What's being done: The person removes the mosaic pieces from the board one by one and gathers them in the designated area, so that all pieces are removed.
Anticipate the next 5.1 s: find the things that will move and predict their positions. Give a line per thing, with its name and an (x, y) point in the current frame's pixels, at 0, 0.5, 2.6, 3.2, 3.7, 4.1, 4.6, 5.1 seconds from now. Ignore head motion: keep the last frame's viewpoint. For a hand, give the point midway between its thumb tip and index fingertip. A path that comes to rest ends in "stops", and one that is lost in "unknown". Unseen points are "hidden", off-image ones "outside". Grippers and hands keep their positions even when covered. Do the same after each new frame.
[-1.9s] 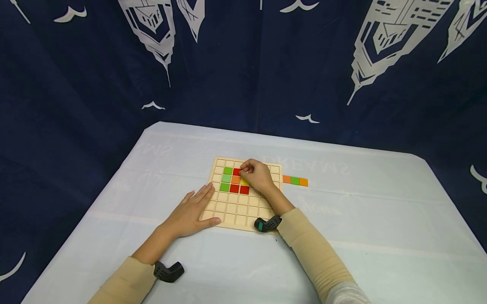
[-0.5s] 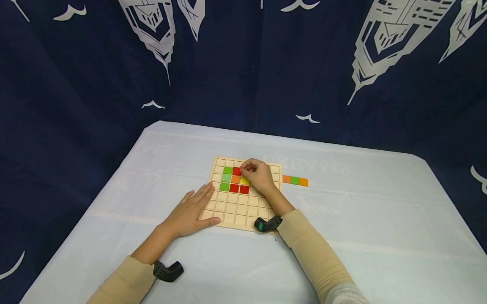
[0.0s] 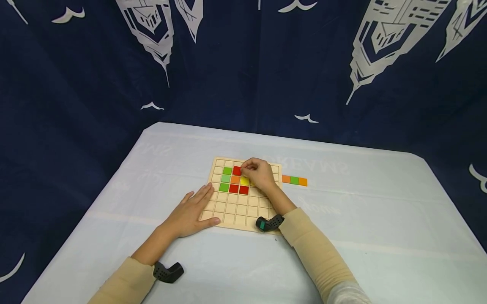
red square tile: (237, 171) (245, 170) (277, 177) (287, 178) (296, 177) (302, 178) (308, 179) (313, 180)
right hand: (247, 169) (255, 169) (288, 175) (297, 176) (307, 176) (313, 177) (319, 178) (324, 179)

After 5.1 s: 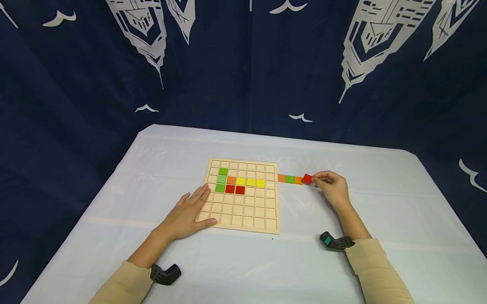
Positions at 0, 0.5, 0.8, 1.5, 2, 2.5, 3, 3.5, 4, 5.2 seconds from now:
right hand: (318, 178) (320, 179) (319, 180) (317, 180) (317, 180) (317, 179) (311, 175) (299, 173) (287, 172) (262, 172)

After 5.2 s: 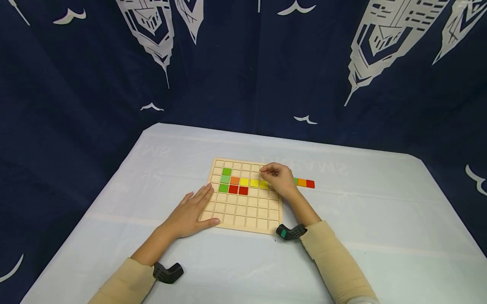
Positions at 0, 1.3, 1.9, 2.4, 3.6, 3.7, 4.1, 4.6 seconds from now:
right hand: (266, 173) (242, 173) (236, 171) (235, 172) (236, 171) stops

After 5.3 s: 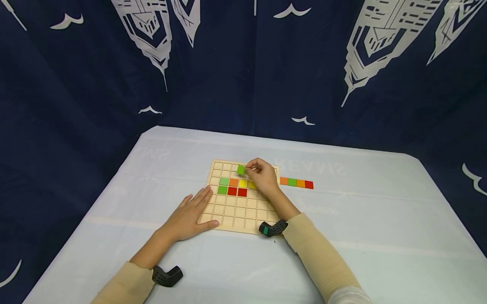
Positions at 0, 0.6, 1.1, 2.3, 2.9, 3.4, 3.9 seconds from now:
green square tile: (241, 170) (250, 171) (260, 174) (285, 179) (295, 181) (304, 182) (311, 183)
right hand: (251, 169) (259, 170) (269, 172) (295, 177) (307, 179) (316, 180) (323, 182)

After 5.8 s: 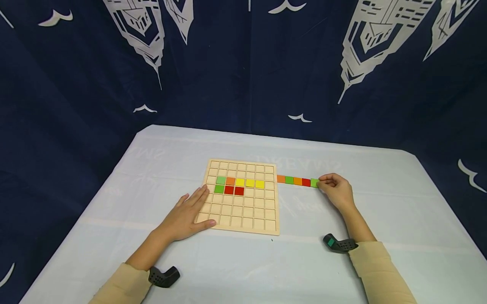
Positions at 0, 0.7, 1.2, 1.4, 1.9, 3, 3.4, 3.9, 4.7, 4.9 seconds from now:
right hand: (325, 181) (325, 180) (313, 176) (308, 176) (294, 177) (275, 178) (272, 181) stops

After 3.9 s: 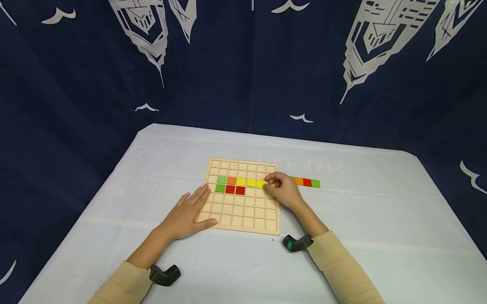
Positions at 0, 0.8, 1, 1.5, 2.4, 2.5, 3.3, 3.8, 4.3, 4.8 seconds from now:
yellow square tile: (261, 184) (261, 184) (261, 184) (261, 183) (277, 183) (278, 183) (284, 187) (283, 187) stops
right hand: (270, 184) (270, 183) (271, 182) (271, 181) (288, 181) (289, 181) (294, 185) (293, 186) (292, 187) (286, 185)

